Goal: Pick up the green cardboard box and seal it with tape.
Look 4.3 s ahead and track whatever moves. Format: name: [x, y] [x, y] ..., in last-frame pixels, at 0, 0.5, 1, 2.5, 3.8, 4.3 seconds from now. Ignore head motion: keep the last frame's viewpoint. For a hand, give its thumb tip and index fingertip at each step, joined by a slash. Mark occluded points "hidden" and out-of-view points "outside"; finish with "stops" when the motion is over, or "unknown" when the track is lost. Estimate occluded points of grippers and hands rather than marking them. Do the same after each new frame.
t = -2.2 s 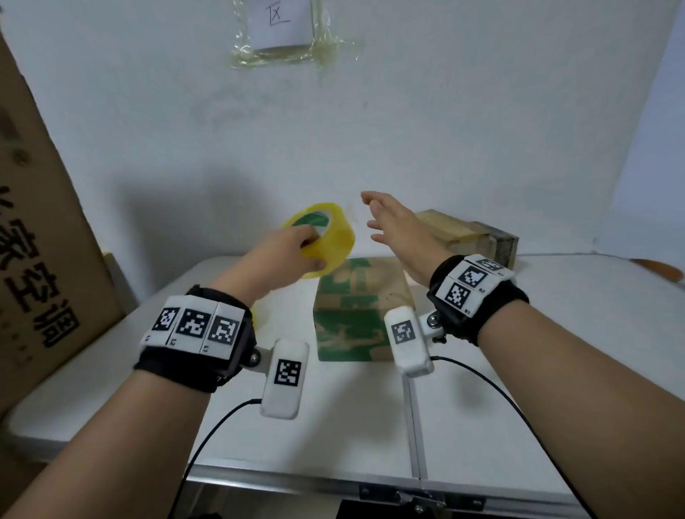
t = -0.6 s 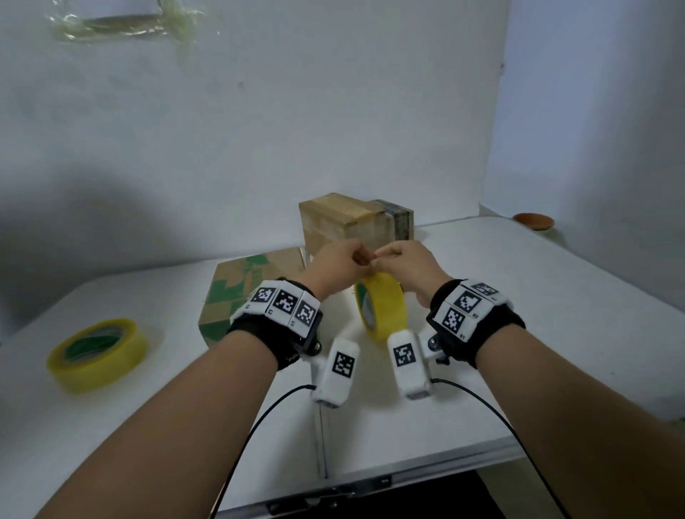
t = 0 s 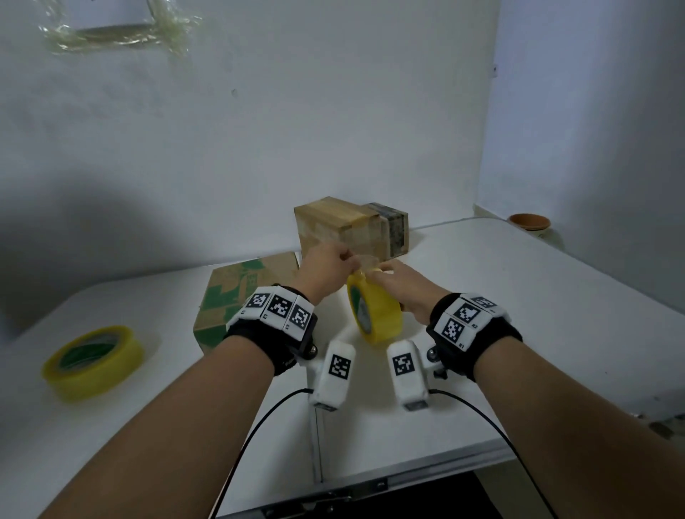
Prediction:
yellow tape roll: [375, 308] [383, 312] [380, 311] [362, 309] [350, 303] [345, 337]
left hand: [357, 257]/[354, 269] [354, 259]/[356, 267] [354, 257]/[355, 261] [319, 243]/[313, 244] [322, 247]/[314, 253] [301, 245]/[296, 251]
right hand: [364, 269]/[373, 269] [368, 266]/[365, 273] [368, 262]/[370, 270] [352, 264]/[352, 270] [330, 250]/[337, 269] [324, 287]/[334, 296]

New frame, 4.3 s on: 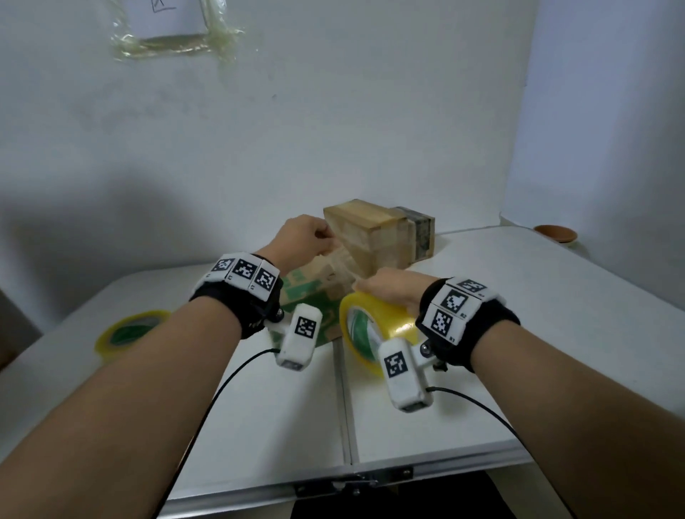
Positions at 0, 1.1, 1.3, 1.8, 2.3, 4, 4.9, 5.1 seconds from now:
yellow tape roll: [375, 332] [356, 320] [355, 320] [356, 320] [356, 322] [357, 333] stops
red-handled scissors: hidden hidden hidden hidden hidden [379, 294] [400, 303] [397, 300]
left hand: [335, 242]/[330, 248] [317, 262]/[304, 254] [293, 259]/[301, 255] [298, 271]/[305, 261] [314, 268]/[332, 262] [345, 275]/[328, 279] [345, 289]/[328, 276] [344, 289]/[328, 277]
right hand: [357, 282]/[365, 292] [344, 279]/[348, 286] [343, 277]/[348, 285] [344, 276]/[349, 286] [339, 274]/[351, 282] [385, 282]/[383, 303] [404, 306]/[414, 304] [406, 301]/[403, 297]

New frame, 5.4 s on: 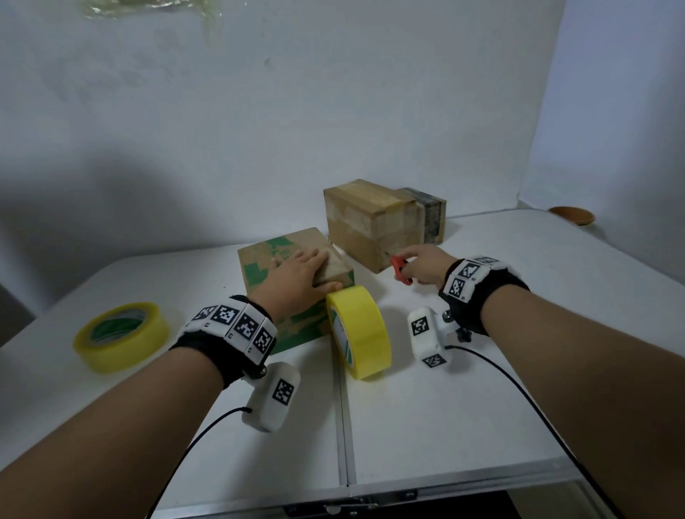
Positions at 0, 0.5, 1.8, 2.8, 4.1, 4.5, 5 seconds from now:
yellow tape roll: [359, 332] [359, 332] [312, 333] [303, 352] stops
red-handled scissors: [399, 266] [336, 251] [324, 260] [323, 260] [355, 298] [344, 295] [340, 300]
left hand: [341, 280]/[329, 253] [337, 281]/[326, 252] [310, 297]/[318, 310] [306, 298]/[299, 306] [306, 304]/[312, 307] stops
right hand: [401, 276]/[395, 267] [351, 259]/[336, 243] [323, 277]/[317, 260] [317, 281]/[325, 262] [346, 310]/[353, 319] [337, 310]/[349, 317] [329, 320]/[349, 321]

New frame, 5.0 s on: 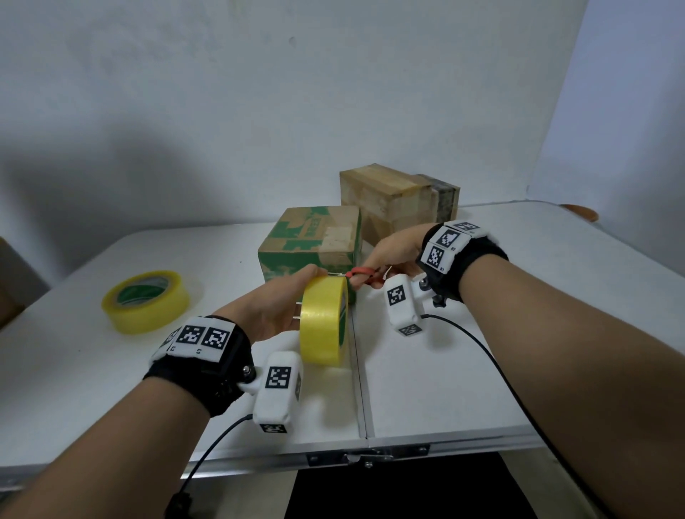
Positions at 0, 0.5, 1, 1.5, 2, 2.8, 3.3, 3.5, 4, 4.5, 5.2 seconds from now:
yellow tape roll: [324, 320] [325, 324] [311, 321] [212, 325] [227, 327] [239, 318] stops
green and brown cardboard box: [311, 248] [311, 248] [311, 248] [307, 256] [309, 255] [316, 252] [316, 253] [315, 251] [338, 245] [339, 243] [345, 244]
red-handled scissors: [360, 274] [376, 287] [376, 292] [376, 292] [376, 292] [376, 292] [376, 292] [376, 292] [376, 292] [376, 292] [400, 301]
left hand: [328, 275]/[334, 280] [328, 276]/[333, 278] [318, 272]/[323, 273] [248, 302]/[262, 287] [255, 310]/[270, 301] [307, 236]/[303, 231] [306, 245]/[299, 233] [307, 238]/[299, 230] [303, 236]/[312, 258] [329, 217]/[326, 238] [332, 208]/[338, 198]
right hand: [349, 292]/[367, 294] [372, 303]/[389, 303] [384, 252]/[378, 252] [319, 254]/[323, 235] [324, 272]/[322, 236] [334, 232]/[325, 229] [350, 221]/[368, 220] [350, 222]/[356, 237] [339, 207]/[325, 197] [334, 203]/[350, 211] [388, 280]/[388, 274]

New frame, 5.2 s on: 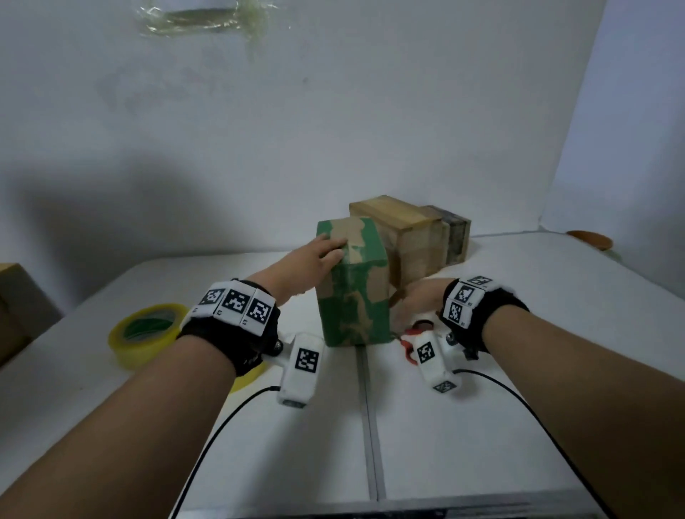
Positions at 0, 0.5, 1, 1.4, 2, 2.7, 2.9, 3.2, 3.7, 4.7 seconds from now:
yellow tape roll: [247, 375] [247, 375] [240, 368] [226, 345] [301, 183] [376, 195] [378, 194] [378, 194] [365, 198] [364, 200]
green and brown cardboard box: [354, 281] [354, 282] [353, 281] [353, 281] [353, 281] [353, 281] [353, 281] [350, 284] [344, 294] [346, 298]
red-handled scissors: [411, 340] [447, 335] stops
left hand: [342, 246]/[348, 234] [336, 240]/[330, 226] [277, 346]/[254, 308] [254, 320]/[252, 302] [315, 159]/[313, 143] [314, 200]/[316, 192] [325, 214]/[314, 208] [343, 225]/[338, 225] [316, 236]/[297, 245] [342, 148]/[337, 160]
right hand: [398, 316]/[398, 309] [428, 324]/[446, 330] [415, 226]/[403, 208] [388, 206]/[368, 187] [318, 140]/[315, 142] [386, 154]/[379, 158] [386, 157]/[383, 160] [374, 156]/[372, 161] [367, 153]/[363, 158] [349, 162]/[346, 168]

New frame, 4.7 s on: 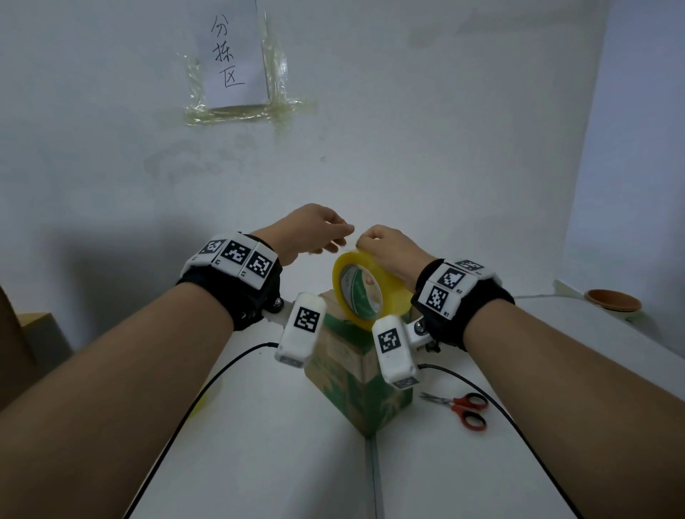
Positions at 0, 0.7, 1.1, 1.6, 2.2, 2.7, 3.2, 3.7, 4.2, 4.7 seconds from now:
yellow tape roll: [368, 289] [364, 284] [372, 283] [371, 290] [367, 287] [351, 277] [352, 284] stops
left hand: [353, 227]/[348, 236] [346, 233]/[340, 240] [310, 222]/[304, 231] [304, 270]/[300, 276] [306, 279]/[304, 286] [304, 281]/[302, 286] [309, 292]/[307, 299] [306, 332]/[309, 337] [309, 281]/[323, 298] [298, 276]/[319, 303]
right hand: [359, 238]/[357, 242] [353, 230]/[363, 244] [351, 224]/[364, 241] [344, 239]/[361, 259] [329, 238]/[357, 251] [326, 243]/[346, 253] [326, 252]/[343, 258] stops

